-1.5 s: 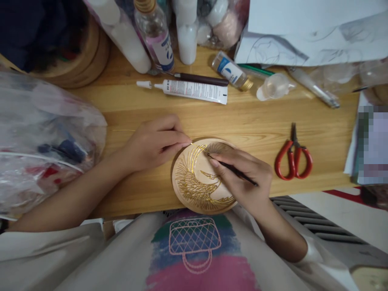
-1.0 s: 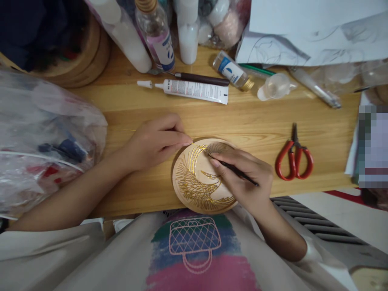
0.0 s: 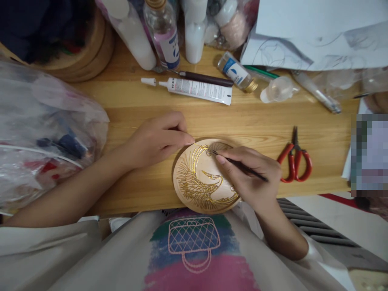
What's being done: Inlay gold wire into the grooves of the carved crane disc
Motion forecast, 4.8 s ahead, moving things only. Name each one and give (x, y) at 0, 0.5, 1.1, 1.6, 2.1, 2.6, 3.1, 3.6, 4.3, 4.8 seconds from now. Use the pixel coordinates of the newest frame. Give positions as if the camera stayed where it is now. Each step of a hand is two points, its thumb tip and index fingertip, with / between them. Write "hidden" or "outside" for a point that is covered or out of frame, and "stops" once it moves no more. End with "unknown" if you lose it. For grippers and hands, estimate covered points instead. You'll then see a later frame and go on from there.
black tweezers: (241, 166) (240, 168) (237, 170) (235, 169) (235, 169) (235, 169) (241, 166) (238, 166) (234, 171) (234, 171)
thin gold wire: hidden hidden hidden hidden hidden hidden hidden hidden (135, 132) (143, 129)
left hand: (191, 140)/(190, 148) (191, 140)/(188, 150) (191, 140)/(190, 148) (191, 141)/(189, 149) (192, 141)/(190, 147) (191, 141)/(190, 146) (189, 139)/(190, 146) (190, 139)/(188, 147) (194, 157)/(201, 151) (199, 163)/(198, 153)

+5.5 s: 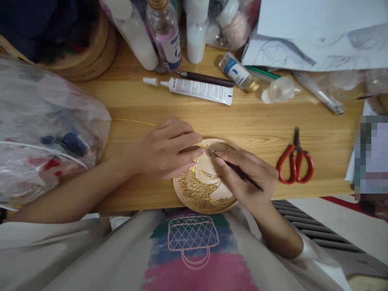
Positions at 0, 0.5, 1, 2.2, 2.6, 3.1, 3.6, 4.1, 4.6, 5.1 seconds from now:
thin gold wire: (147, 124) (149, 121) (149, 121) (155, 118) (154, 116) (152, 115) (154, 115) (151, 118) stops
left hand: (196, 160)/(202, 153) (197, 156)/(202, 152) (196, 156)/(201, 152) (198, 152)/(202, 154) (201, 150)/(202, 152) (201, 150)/(197, 152) (204, 148)/(197, 149) (204, 147)/(197, 145) (204, 148)/(193, 145) (204, 148)/(193, 151)

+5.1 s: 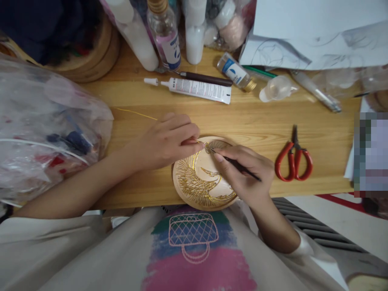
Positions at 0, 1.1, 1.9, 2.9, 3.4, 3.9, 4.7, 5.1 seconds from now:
round wooden crane disc: (205, 173) (205, 173) (205, 173) (205, 173) (205, 173) (201, 177) (197, 175) (198, 175)
black tweezers: (237, 165) (236, 164) (236, 165) (233, 167) (238, 170) (246, 186) (249, 176) (248, 175)
thin gold wire: (150, 117) (147, 117) (120, 142) hidden hidden hidden (147, 153) (149, 152)
left hand: (202, 145)/(192, 149) (204, 144)/(192, 146) (199, 151)/(192, 156) (199, 171)/(209, 159) (196, 168)/(204, 151) (195, 162)/(206, 152) (198, 162)/(208, 157) (199, 162)/(207, 156)
right hand: (217, 159)/(213, 155) (216, 158)/(212, 155) (215, 155)/(210, 155) (215, 154)/(210, 154) (220, 154)/(216, 155) (224, 174)/(222, 171) (227, 166)/(225, 162) (226, 165)/(224, 163)

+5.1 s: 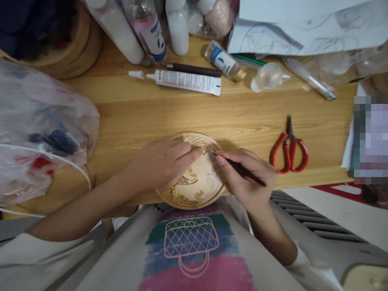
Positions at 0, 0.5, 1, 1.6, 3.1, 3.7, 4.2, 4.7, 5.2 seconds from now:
round wooden crane disc: (190, 171) (190, 170) (190, 170) (190, 170) (188, 171) (185, 169) (185, 166) stops
black tweezers: (240, 168) (237, 167) (236, 166) (236, 165) (235, 171) (243, 184) (248, 180) (246, 174) (243, 173)
thin gold wire: (137, 148) (137, 148) (137, 149) (136, 150) hidden (133, 172) (132, 165) (132, 165) hidden
left hand: (190, 157)/(199, 151) (192, 157)/(199, 153) (191, 157)/(200, 151) (192, 158)/(199, 151) (195, 167)/(204, 155) (193, 164)/(205, 157) stops
right hand: (218, 159)/(216, 157) (215, 160)/(211, 157) (215, 159)/(210, 157) (214, 157)/(211, 157) (216, 158)/(212, 157) (222, 169)/(221, 165) (225, 166)/(231, 156) (224, 164)/(227, 159) (221, 164)/(220, 161)

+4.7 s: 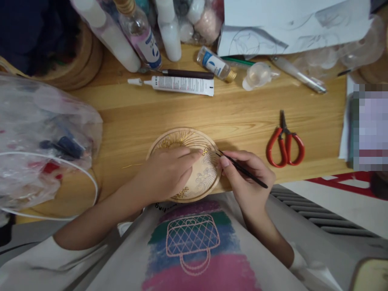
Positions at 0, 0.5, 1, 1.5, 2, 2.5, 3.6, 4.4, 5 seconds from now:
black tweezers: (241, 168) (239, 167) (236, 167) (234, 165) (234, 164) (234, 165) (264, 122) stops
red-handled scissors: (285, 143) (285, 143) (285, 143) (285, 143) (285, 143) (285, 143) (286, 137) (349, 155) hidden
thin gold wire: (133, 165) hidden hidden hidden hidden hidden hidden hidden (111, 192)
left hand: (189, 160)/(204, 154) (190, 162)/(203, 155) (189, 163)/(204, 154) (191, 163)/(203, 154) (191, 162)/(202, 153) (198, 166)/(204, 154) (191, 166)/(203, 155) (190, 166)/(203, 155) (188, 178)/(206, 164)
right hand: (221, 160)/(223, 155) (218, 161)/(216, 158) (217, 160)/(213, 158) (215, 160)/(210, 157) (214, 159)/(211, 158) (215, 158)/(212, 160) (275, 144)/(281, 127) (337, 165)/(332, 159) unknown

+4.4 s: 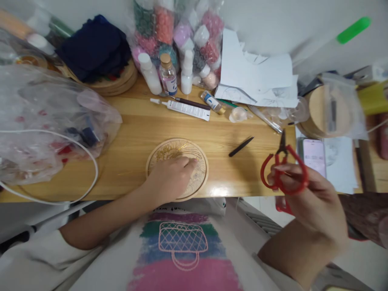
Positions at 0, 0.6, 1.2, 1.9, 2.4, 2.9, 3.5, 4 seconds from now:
red-handled scissors: (284, 168) (287, 206) (254, 179) (252, 179) (249, 178) (240, 173) (224, 163) (221, 162)
thin gold wire: hidden (127, 170) (141, 169) (142, 168) (142, 167) hidden hidden hidden
right hand: (280, 176)/(277, 171) (295, 237)/(255, 207) (268, 196)/(242, 179) (268, 193)/(241, 181) (264, 195)/(238, 183) (240, 198)/(225, 179) (220, 174)/(216, 175) (218, 173)/(214, 173)

